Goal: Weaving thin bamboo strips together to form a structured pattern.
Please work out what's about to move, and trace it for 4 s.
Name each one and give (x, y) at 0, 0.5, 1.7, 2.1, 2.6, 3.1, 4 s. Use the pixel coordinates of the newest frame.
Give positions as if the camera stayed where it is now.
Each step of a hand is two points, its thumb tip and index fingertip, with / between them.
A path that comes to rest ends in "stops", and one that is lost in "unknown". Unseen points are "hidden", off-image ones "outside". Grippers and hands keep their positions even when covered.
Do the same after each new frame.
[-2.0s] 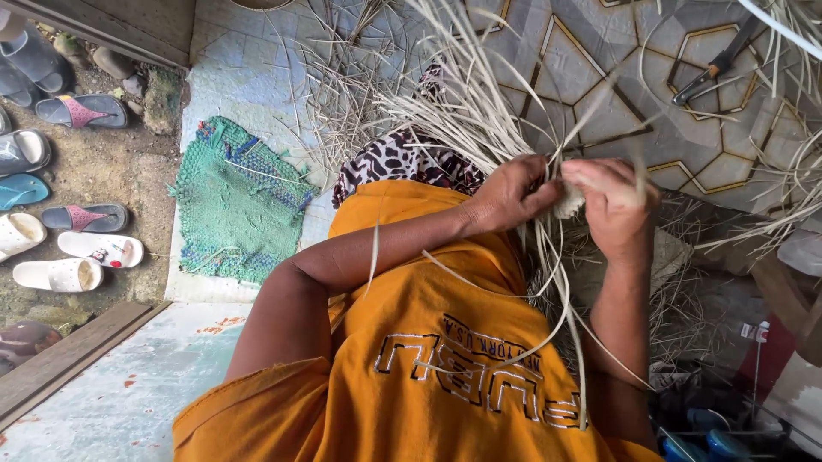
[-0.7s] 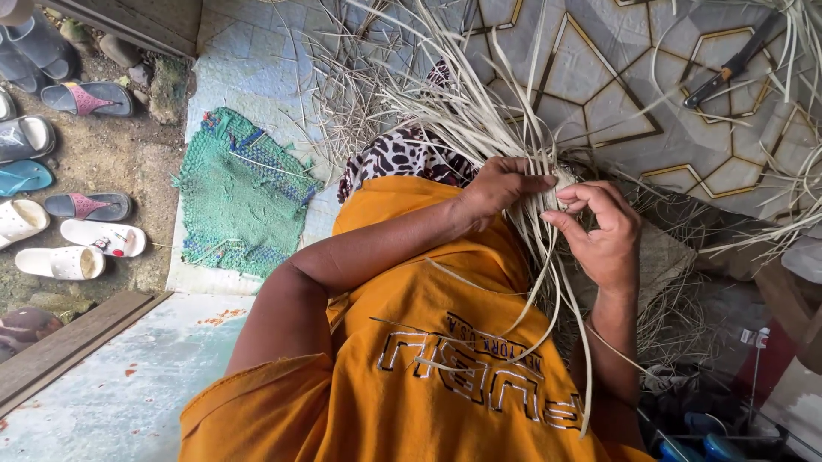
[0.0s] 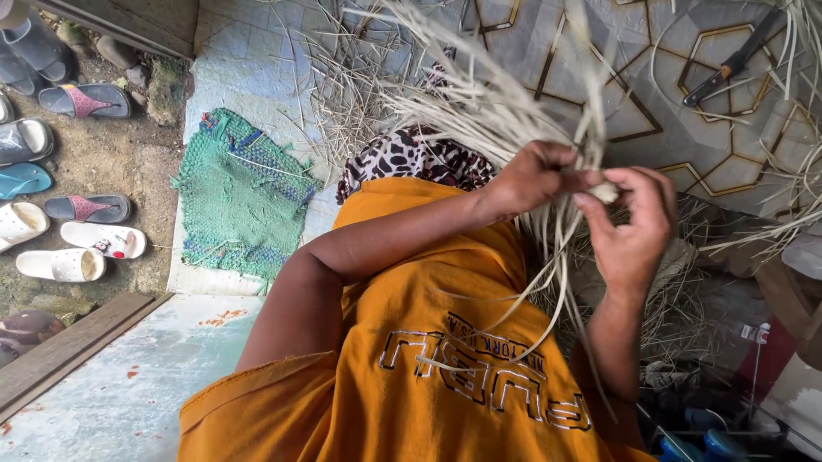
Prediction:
partly woven bamboo piece with long loose strips: (584, 187) (544, 206) (541, 209) (543, 204) (541, 204) (541, 196) (547, 195)
left hand: (591, 189)/(593, 188) (542, 214)/(529, 218) (545, 211)/(535, 213) (547, 208)/(535, 192) (547, 203)/(534, 182) (556, 198)/(546, 188) (546, 201)/(552, 175)
right hand: (576, 193)/(607, 175) (530, 220)/(563, 199) (547, 206)/(552, 187) (558, 198)/(552, 185) (550, 197)/(552, 189) (543, 200)/(542, 203) (551, 187)/(557, 179)

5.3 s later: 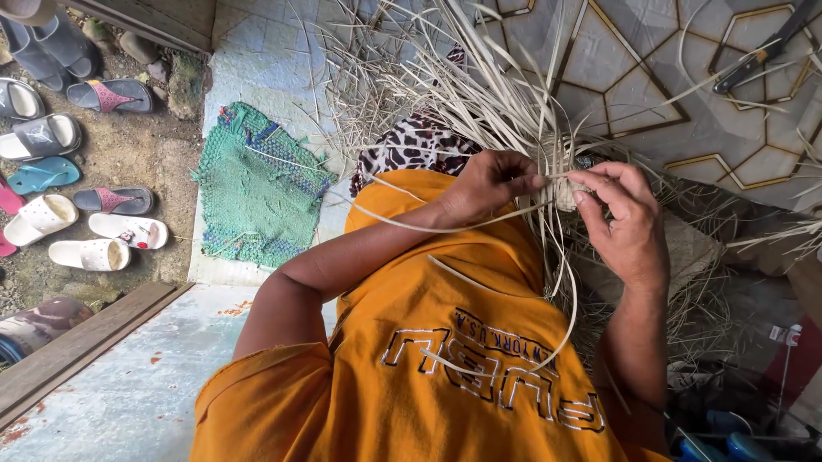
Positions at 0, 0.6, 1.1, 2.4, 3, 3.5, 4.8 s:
partly woven bamboo piece with long loose strips: (559, 187) (560, 190) (565, 191) (569, 174) (579, 189) stops
left hand: (541, 189)/(537, 191) (547, 189)/(550, 193) (553, 189)/(558, 187) (556, 186)/(563, 191) (567, 176)/(570, 181) (566, 176)/(572, 187) (563, 187)/(568, 185)
right hand: (577, 196)/(572, 174) (570, 197)/(561, 184) (572, 183)/(570, 181) (565, 175)/(574, 170) (579, 177)/(578, 176) (576, 178)/(585, 174) (585, 179)/(587, 177)

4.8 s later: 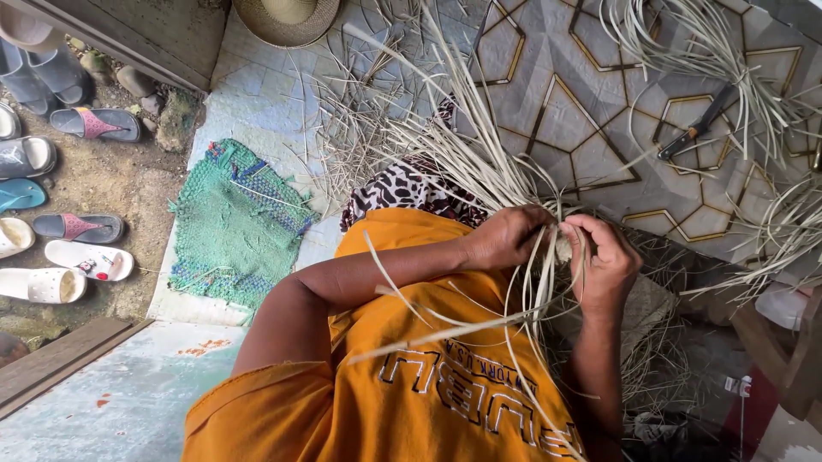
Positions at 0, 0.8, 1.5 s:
right hand: (564, 225)/(566, 223) (562, 222)/(560, 222) (563, 204)/(572, 205)

